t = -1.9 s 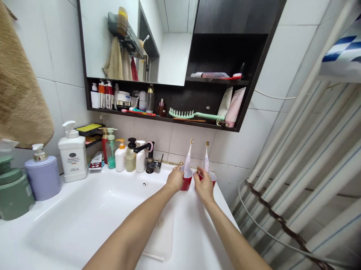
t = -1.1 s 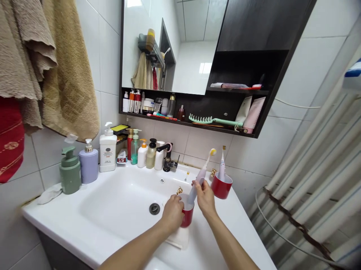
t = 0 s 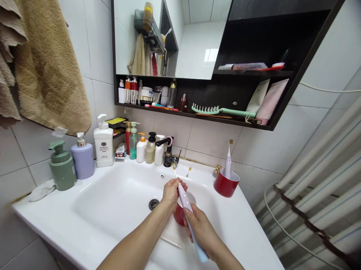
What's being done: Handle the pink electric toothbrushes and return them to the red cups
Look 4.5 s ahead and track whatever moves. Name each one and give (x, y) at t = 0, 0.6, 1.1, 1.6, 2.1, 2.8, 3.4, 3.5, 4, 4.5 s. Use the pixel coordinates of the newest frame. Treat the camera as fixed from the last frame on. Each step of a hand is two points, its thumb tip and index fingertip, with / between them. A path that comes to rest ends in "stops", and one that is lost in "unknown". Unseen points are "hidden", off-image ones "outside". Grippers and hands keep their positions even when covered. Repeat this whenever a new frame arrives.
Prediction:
white toothbrush head: (175, 172) (174, 172) (174, 172) (173, 173) (172, 173) (172, 173) (183, 170) stops
white toothbrush head: (189, 172) (189, 172) (189, 172) (189, 172) (189, 172) (189, 172) (189, 172) (189, 172) (186, 168) (173, 172)
left hand: (181, 178)/(181, 181) (179, 178)/(180, 181) (179, 177)/(179, 181) (178, 177)/(179, 181) (177, 177)/(178, 180) (171, 176)/(172, 178) unknown
right hand: (186, 207)/(182, 212) (184, 208)/(183, 211) (185, 207)/(183, 214) (185, 207)/(184, 216) (185, 209)/(184, 215) (184, 213)/(183, 219) (192, 211)/(188, 206) (191, 211)/(187, 208) (191, 212)/(188, 207) (187, 215)/(183, 216)

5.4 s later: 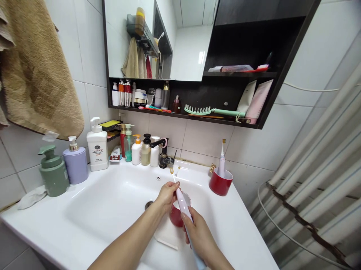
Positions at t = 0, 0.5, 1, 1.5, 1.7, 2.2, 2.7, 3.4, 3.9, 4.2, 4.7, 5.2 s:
red cup with gold ornament: (178, 213) (178, 213) (178, 213) (182, 215) (192, 194) (201, 175) (198, 173) stops
red cup with gold ornament: (221, 182) (221, 182) (221, 182) (221, 182) (221, 182) (221, 182) (221, 182) (221, 182) (220, 186) (215, 204) (180, 212) (179, 208)
pink and blue electric toothbrush: (188, 221) (187, 219) (186, 191) (184, 191) (194, 175) (203, 161) stops
pink electric toothbrush with cartoon print: (221, 167) (221, 167) (221, 167) (221, 167) (221, 167) (221, 167) (221, 167) (221, 167) (223, 169) (223, 186) (176, 193) (173, 189)
white toothbrush head: (173, 175) (174, 173) (195, 152) (192, 165) (201, 150) (212, 142) stops
white toothbrush head: (223, 146) (223, 146) (223, 146) (223, 146) (223, 146) (223, 146) (223, 146) (223, 146) (227, 146) (228, 155) (176, 166) (156, 153)
left hand: (179, 181)/(176, 186) (180, 179)/(180, 185) (175, 183)/(175, 182) (177, 210)/(182, 210) (188, 190)/(191, 189) (199, 172)/(201, 172) (198, 165)/(192, 151) (183, 152)/(192, 173) (186, 184)/(186, 198) (191, 189)/(191, 192) (179, 185)/(180, 182) (168, 171)/(167, 172)
right hand: (182, 212)/(178, 214) (181, 209)/(178, 210) (184, 183)/(183, 187) (181, 187)/(181, 191) (192, 174)/(194, 174) (206, 175)/(207, 167) (209, 169)/(216, 157) (216, 161)/(209, 180) (220, 183)/(222, 186) (214, 203)/(216, 206) (181, 213)/(182, 218) (188, 205)/(186, 196)

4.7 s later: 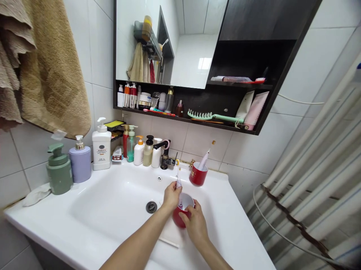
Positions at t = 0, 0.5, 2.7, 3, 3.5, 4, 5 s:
pink electric toothbrush with cartoon print: (179, 193) (177, 188) (188, 202) (187, 203) (191, 204) (185, 208) (187, 209)
white toothbrush head: (180, 171) (180, 171) (180, 171) (182, 171) (166, 172) (168, 170) (170, 170)
white toothbrush head: (178, 167) (160, 154) hidden (182, 173) stops
left hand: (183, 185)/(183, 182) (174, 172)/(172, 172) unknown
right hand: (184, 211)/(185, 216) (192, 203)/(190, 195) (188, 211)/(184, 206) (186, 214)/(183, 205) (190, 210)/(185, 206) (185, 213)/(182, 213) (187, 213)/(183, 212)

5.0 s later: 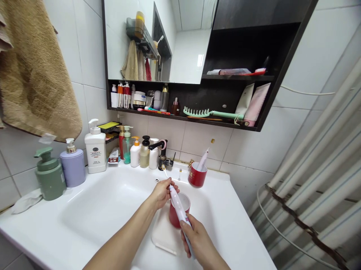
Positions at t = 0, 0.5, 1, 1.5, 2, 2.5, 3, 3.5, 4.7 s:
red cup with gold ornament: (197, 175) (197, 175) (197, 175) (197, 175) (197, 175) (197, 175) (197, 175) (199, 179) (180, 218)
red cup with gold ornament: (178, 211) (178, 211) (178, 211) (178, 211) (181, 214) (191, 217) (223, 201) (216, 185) (218, 184)
pink and blue electric toothbrush: (202, 162) (202, 162) (202, 162) (202, 162) (202, 162) (202, 162) (202, 162) (203, 164) (183, 192)
pink electric toothbrush with cartoon print: (181, 214) (182, 215) (182, 215) (182, 222) (182, 186) (192, 191) (229, 178) (222, 168) (221, 169)
white toothbrush head: (165, 172) (167, 171) (168, 172) (173, 169) (184, 156) (197, 166) (238, 156) (229, 149) (228, 149)
white toothbrush head: (211, 144) (211, 144) (211, 144) (211, 144) (211, 144) (211, 144) (211, 144) (212, 146) (194, 163)
left hand: (172, 179)/(173, 184) (174, 179)/(175, 184) (175, 180)/(177, 185) (183, 184)/(184, 188) (175, 214)/(180, 210) (186, 217)/(195, 218) (223, 195)/(228, 198) (197, 178)/(199, 179) (175, 216)/(180, 213)
right hand: (181, 219)/(177, 217) (180, 217)/(177, 219) (181, 217)/(177, 219) (181, 213)/(177, 220) (178, 185)/(179, 189) (190, 192)/(188, 193) (224, 178)/(224, 178) (220, 169)/(220, 167) (183, 185)/(182, 185)

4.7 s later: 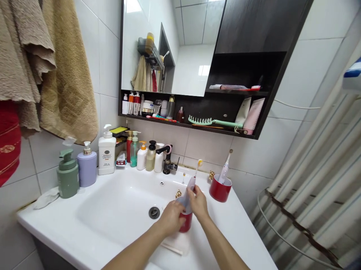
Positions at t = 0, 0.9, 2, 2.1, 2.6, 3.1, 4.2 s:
pink and blue electric toothbrush: (189, 194) (188, 211) (188, 224) (191, 222) (191, 215) (194, 215) (192, 220)
white toothbrush head: (199, 167) (172, 178) (162, 177) (174, 178) (181, 175) stops
left hand: (182, 215)/(186, 213) (177, 184)/(178, 186) (168, 181)/(169, 183) (174, 181)/(175, 183) (180, 176)/(179, 176) (187, 181)/(188, 181) (183, 182)/(181, 185)
right hand: (190, 187)/(188, 187) (186, 213)/(182, 209) (185, 218)/(181, 222) (187, 216)/(183, 217) (189, 216)/(184, 213) (192, 213)/(187, 209) (189, 215)/(185, 209)

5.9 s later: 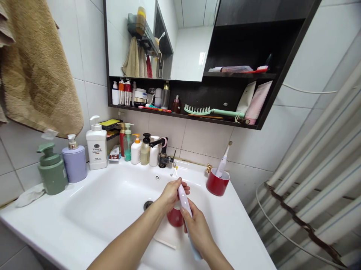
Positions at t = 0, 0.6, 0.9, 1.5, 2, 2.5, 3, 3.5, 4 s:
red cup with gold ornament: (175, 215) (175, 215) (179, 213) (194, 179) (200, 173) (196, 174) stops
red cup with gold ornament: (217, 181) (217, 181) (217, 181) (217, 181) (217, 181) (217, 181) (213, 183) (221, 194) (181, 217)
pink and blue electric toothbrush: (187, 213) (190, 199) (182, 190) (197, 161) (200, 158) stops
pink electric toothbrush with cartoon print: (221, 167) (221, 167) (221, 167) (221, 167) (221, 167) (222, 164) (224, 161) (232, 178) (189, 189)
white toothbrush head: (229, 148) (229, 148) (229, 148) (229, 148) (229, 148) (229, 148) (229, 147) (244, 155) hidden
white toothbrush head: (175, 170) (198, 155) (189, 158) (202, 142) stops
left hand: (182, 178)/(185, 184) (183, 185)/(185, 186) (173, 215)/(177, 213) (193, 178)/(194, 176) (197, 173)/(200, 170) (211, 163)/(196, 142) (188, 154)/(196, 175) (183, 183)/(183, 193) (191, 191)/(192, 186)
right hand: (183, 206)/(182, 195) (189, 185)/(186, 187) (180, 182)/(180, 186) (196, 165)/(199, 163) (204, 172)/(207, 165) (211, 163)/(224, 149) (213, 160)/(210, 173) (219, 189)/(222, 193) (182, 214)/(181, 213)

